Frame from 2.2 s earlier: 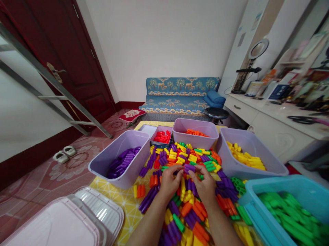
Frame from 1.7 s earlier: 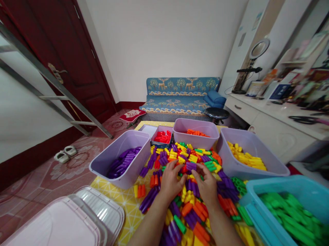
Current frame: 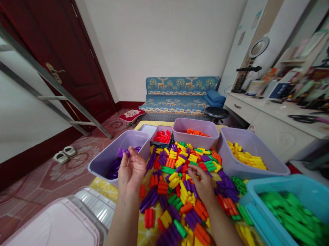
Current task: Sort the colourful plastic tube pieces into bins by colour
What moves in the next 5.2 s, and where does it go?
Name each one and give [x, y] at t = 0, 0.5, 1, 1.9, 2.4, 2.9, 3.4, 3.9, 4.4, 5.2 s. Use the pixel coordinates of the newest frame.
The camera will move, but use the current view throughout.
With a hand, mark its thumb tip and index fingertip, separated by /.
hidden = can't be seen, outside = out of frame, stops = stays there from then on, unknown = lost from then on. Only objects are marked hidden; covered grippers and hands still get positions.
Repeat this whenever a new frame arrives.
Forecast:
purple tube piece: hidden hidden hidden [177, 171] [175, 166] [135, 148] [123, 156] hidden hidden hidden
left hand: [128, 155]/[129, 149] [161, 159]/[164, 158] [178, 180]/[180, 163] [180, 173]/[180, 168] [175, 170]/[175, 164] [137, 152]/[132, 147] [127, 155]/[130, 148] [173, 195]/[173, 171] [178, 180]/[181, 167] [186, 176]/[184, 168]

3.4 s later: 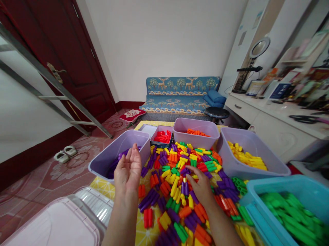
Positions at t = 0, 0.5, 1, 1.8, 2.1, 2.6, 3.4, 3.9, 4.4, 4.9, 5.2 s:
yellow tube piece: hidden hidden [181, 175] [186, 171] [181, 171] [183, 170] [235, 147] hidden hidden hidden hidden
left hand: [127, 154]/[130, 147] [173, 194]/[173, 171] [178, 180]/[181, 167] [187, 176]/[184, 167] [184, 174]/[182, 170] [182, 172]/[181, 169] [184, 179]/[186, 173] [184, 178]/[185, 173] [180, 174]/[183, 171] [177, 173]/[179, 163] [178, 171]/[179, 162]
right hand: [188, 174]/[186, 167] [189, 174]/[186, 167] [188, 175]/[186, 165] [190, 173]/[189, 169] [197, 171]/[195, 168] [186, 175]/[185, 170] [240, 156]/[231, 152] [209, 184]/[219, 174] [209, 181]/[212, 172] [193, 171]/[197, 163] [185, 175]/[187, 161]

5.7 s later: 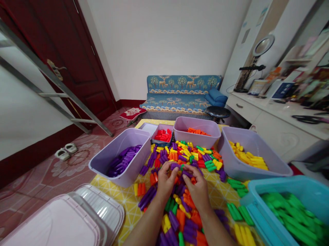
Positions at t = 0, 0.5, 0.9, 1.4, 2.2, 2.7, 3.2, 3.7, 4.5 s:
purple tube piece: [175, 166] [177, 168] [177, 167] [132, 150] hidden hidden hidden hidden hidden
purple tube piece: [188, 174] [188, 171] [186, 170] [183, 171] [184, 171] [182, 169] [142, 149] [119, 153] hidden
left hand: [178, 168]/[178, 165] [179, 170]/[180, 165] [177, 169]/[176, 162] [132, 155]/[133, 149] [168, 159]/[169, 157] [183, 172]/[182, 164] [144, 152]/[143, 149] [115, 153]/[124, 147] [175, 176]/[176, 164]

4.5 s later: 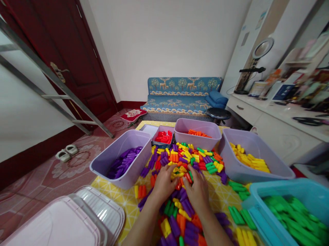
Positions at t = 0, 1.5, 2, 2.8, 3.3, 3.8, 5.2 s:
purple tube piece: hidden hidden hidden [182, 174] [176, 169] [128, 149] hidden
left hand: [176, 178]/[177, 166] [178, 176]/[181, 171] [179, 179]/[177, 160] [185, 181]/[184, 171] [178, 172]/[178, 167] [128, 151]/[132, 148] [162, 170]/[164, 158]
right hand: [187, 177]/[188, 166] [213, 162]/[210, 158] [192, 171]/[183, 158] [184, 175]/[185, 176] [188, 174]/[185, 170] [188, 174]/[185, 174] [188, 174]/[185, 174]

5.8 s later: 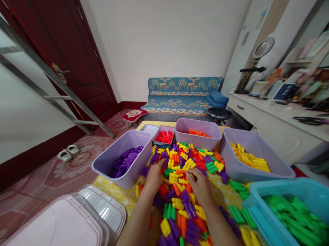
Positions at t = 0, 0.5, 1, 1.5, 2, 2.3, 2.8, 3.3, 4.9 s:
left hand: [158, 175]/[165, 159] [172, 154]/[172, 150] unknown
right hand: [188, 173]/[186, 174] [188, 173]/[185, 174] [189, 173]/[185, 174] [189, 174]/[186, 173] [190, 174]/[187, 171] [190, 179]/[186, 165] [191, 180]/[186, 166] [188, 177]/[184, 172] [190, 183]/[183, 177]

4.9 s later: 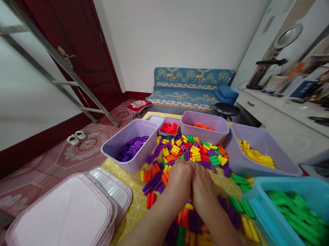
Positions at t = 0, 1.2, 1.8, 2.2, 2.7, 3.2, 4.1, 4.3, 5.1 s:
green tube wheel piece: hidden hidden hidden hidden hidden hidden [191, 165] [190, 168] [198, 171]
right hand: [194, 172]/[188, 166] [186, 167]/[190, 155] [185, 167]/[187, 156] [205, 177]/[204, 167] [194, 174]/[198, 160] [195, 169]/[195, 157] [192, 171]/[187, 159] [190, 173]/[187, 161] [196, 176]/[194, 165]

